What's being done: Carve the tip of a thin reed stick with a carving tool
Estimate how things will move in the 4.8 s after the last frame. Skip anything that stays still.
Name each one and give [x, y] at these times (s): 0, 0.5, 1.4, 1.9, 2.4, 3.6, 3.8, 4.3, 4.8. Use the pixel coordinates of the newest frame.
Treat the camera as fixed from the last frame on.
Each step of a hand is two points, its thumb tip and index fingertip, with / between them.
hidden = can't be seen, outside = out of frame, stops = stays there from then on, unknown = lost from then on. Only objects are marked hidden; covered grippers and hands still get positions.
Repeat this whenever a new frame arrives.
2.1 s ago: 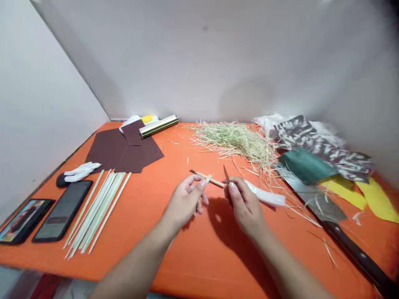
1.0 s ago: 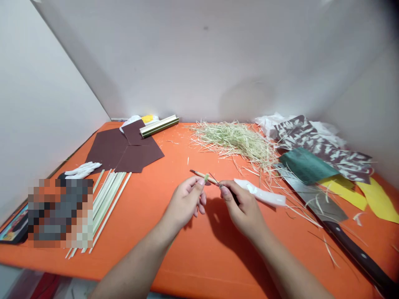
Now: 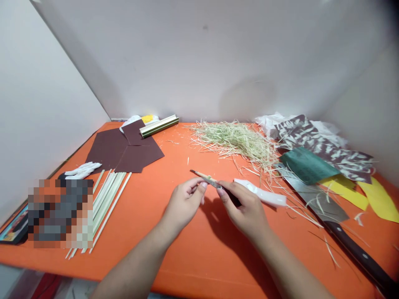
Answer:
thin pale green reed stick: [205, 183] [206, 185] [206, 185] [206, 188] [206, 185] [175, 209] [176, 211] [176, 218] [169, 273]
small red-handled knife: [224, 190] [225, 194] [225, 195] [225, 197] [226, 195] [236, 183] [231, 182] [231, 179] [240, 224]
left hand: [206, 182]/[209, 188] [207, 188]/[205, 205] [209, 188]/[211, 195] [211, 193]/[209, 199] [206, 189]/[208, 198] [193, 172]/[191, 186] [193, 173]/[196, 181] [198, 176]/[202, 183] [207, 225]/[208, 227]
right hand: [220, 192]/[214, 185] [219, 193]/[211, 185] [218, 195]/[209, 190] [219, 196]/[209, 190] [219, 193]/[211, 188] [230, 180]/[223, 184] [226, 182]/[222, 179] [225, 181]/[222, 173] [234, 234]/[230, 217]

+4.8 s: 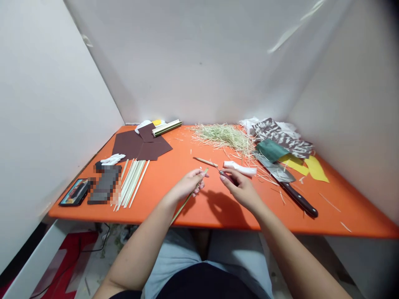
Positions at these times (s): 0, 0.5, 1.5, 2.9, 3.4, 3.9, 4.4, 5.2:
thin pale green reed stick: [188, 199] [183, 229] [187, 231] [190, 234] [191, 235] [208, 195] [212, 179] [209, 220]
small red-handled knife: [225, 174] [220, 192] [196, 171] [203, 175] stops
carving tool with long pale wooden handle: [206, 162] [206, 162] [206, 162] [246, 239] [243, 235] [247, 236] [236, 231] [258, 199]
left hand: [207, 172]/[208, 178] [206, 191]/[206, 194] [198, 191]/[202, 199] [199, 193]/[206, 203] [201, 192]/[203, 207] [206, 197]/[210, 211] [216, 181]/[220, 191] [215, 176]/[220, 187]
right hand: [222, 177]/[220, 174] [219, 202]/[217, 195] [195, 173]/[197, 168] [227, 220]/[225, 209] [220, 216]/[217, 207] [225, 217]/[221, 208] [215, 203]/[220, 195] [234, 189]/[236, 184]

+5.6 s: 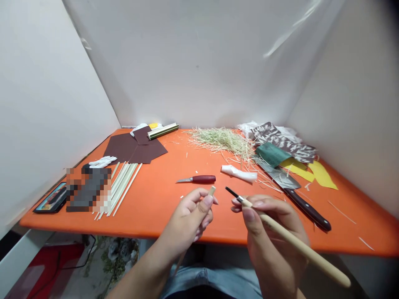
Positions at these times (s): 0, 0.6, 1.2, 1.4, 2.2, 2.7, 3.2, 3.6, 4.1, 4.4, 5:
thin pale green reed stick: [190, 241] [188, 257] [183, 264] [205, 199] [200, 196] [186, 255] [189, 256] [189, 258] [212, 197] [212, 194] [213, 200]
carving tool with long pale wooden handle: [287, 237] [259, 262] [256, 264] [256, 259] [251, 250] [269, 248] [278, 251] [279, 257] [278, 253] [278, 250] [267, 196]
left hand: [212, 195]/[213, 206] [208, 197]/[211, 217] [205, 199]/[206, 220] [204, 200]/[205, 220] [200, 198]/[198, 220] [199, 200]/[197, 218] [203, 200]/[202, 218] [207, 201]/[204, 222] [212, 201]/[210, 221] [212, 199]/[210, 217] [213, 202]/[210, 221]
right hand: [244, 211]/[252, 208] [227, 233]/[225, 227] [225, 229]/[218, 225] [223, 227]/[215, 222] [218, 220]/[210, 218] [230, 224]/[224, 224] [232, 227]/[230, 221] [235, 231]/[231, 224] [233, 224]/[229, 221] [231, 217]/[226, 214] [234, 200]/[230, 201]

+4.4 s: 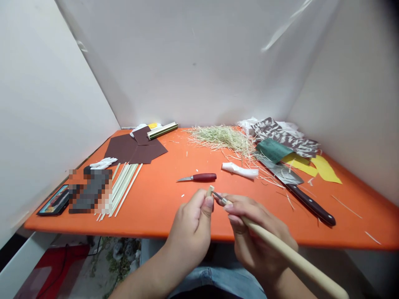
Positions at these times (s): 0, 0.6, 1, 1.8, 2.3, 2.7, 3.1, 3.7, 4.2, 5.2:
thin pale green reed stick: [211, 191] [212, 198] [215, 198] [211, 196] [210, 197] [211, 198] [209, 195] [205, 195] [207, 195] [210, 198]
carving tool with long pale wooden handle: [279, 246] [267, 192] [251, 178] [267, 248] [269, 251] [265, 253] [246, 244] [262, 215] [264, 221] [246, 185]
left hand: [211, 196]/[210, 215] [212, 200]/[210, 218] [214, 198]/[215, 219] [210, 197]/[213, 212] [208, 201]/[208, 221] [210, 206]/[214, 217] [207, 204]/[210, 212] [204, 197]/[210, 209] [206, 198]/[213, 212] [209, 204]/[215, 212]
right hand: [230, 214]/[225, 211] [233, 196]/[229, 198] [241, 179]/[235, 184] [232, 220]/[223, 214] [229, 224]/[224, 215] [229, 223]/[221, 213] [221, 216]/[211, 208] [232, 205]/[225, 201] [227, 208]/[221, 205] [230, 186]/[225, 190]

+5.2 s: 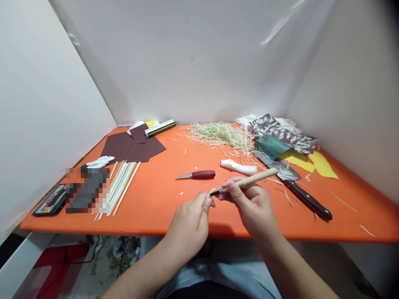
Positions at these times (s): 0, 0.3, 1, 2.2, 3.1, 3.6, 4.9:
thin pale green reed stick: [209, 195] [209, 194] [185, 228] [199, 225] [213, 178] [199, 223] [199, 229]
carving tool with long pale wooden handle: [246, 182] [256, 187] [248, 192] [268, 209] [273, 209] [269, 199] [271, 197]
left hand: [208, 201]/[214, 209] [207, 196]/[213, 208] [202, 188]/[211, 200] [208, 179]/[210, 192] [215, 179]/[219, 193] [213, 177]/[215, 192] [215, 179]/[215, 195]
right hand: [229, 183]/[224, 186] [237, 181]/[229, 180] [227, 181]/[223, 171] [229, 194]/[232, 187] [235, 193]/[237, 188] [240, 187]/[237, 184] [239, 187]/[237, 183]

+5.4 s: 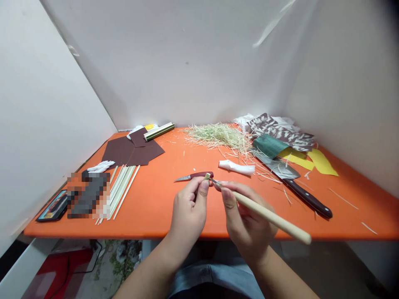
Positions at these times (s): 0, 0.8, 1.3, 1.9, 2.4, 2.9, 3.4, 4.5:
thin pale green reed stick: [206, 178] [209, 184] [210, 186] [189, 234] [190, 234] [189, 235] [187, 237] [189, 221]
carving tool with long pale wooden handle: [261, 210] [237, 202] [239, 199] [238, 198] [250, 217] [251, 236] [251, 237] [241, 233]
left hand: [210, 180]/[213, 188] [209, 187]/[214, 195] [209, 185]/[212, 201] [210, 185]/[209, 200] [203, 182]/[205, 197] [204, 183]/[201, 198] [205, 185]/[205, 200] [209, 183]/[206, 192]
right hand: [221, 191]/[221, 184] [210, 187]/[208, 188] [212, 186]/[209, 190] [214, 185]/[210, 186] [223, 203]/[224, 195] [222, 215]/[219, 207] [222, 214]/[216, 208] [223, 216]/[213, 217]

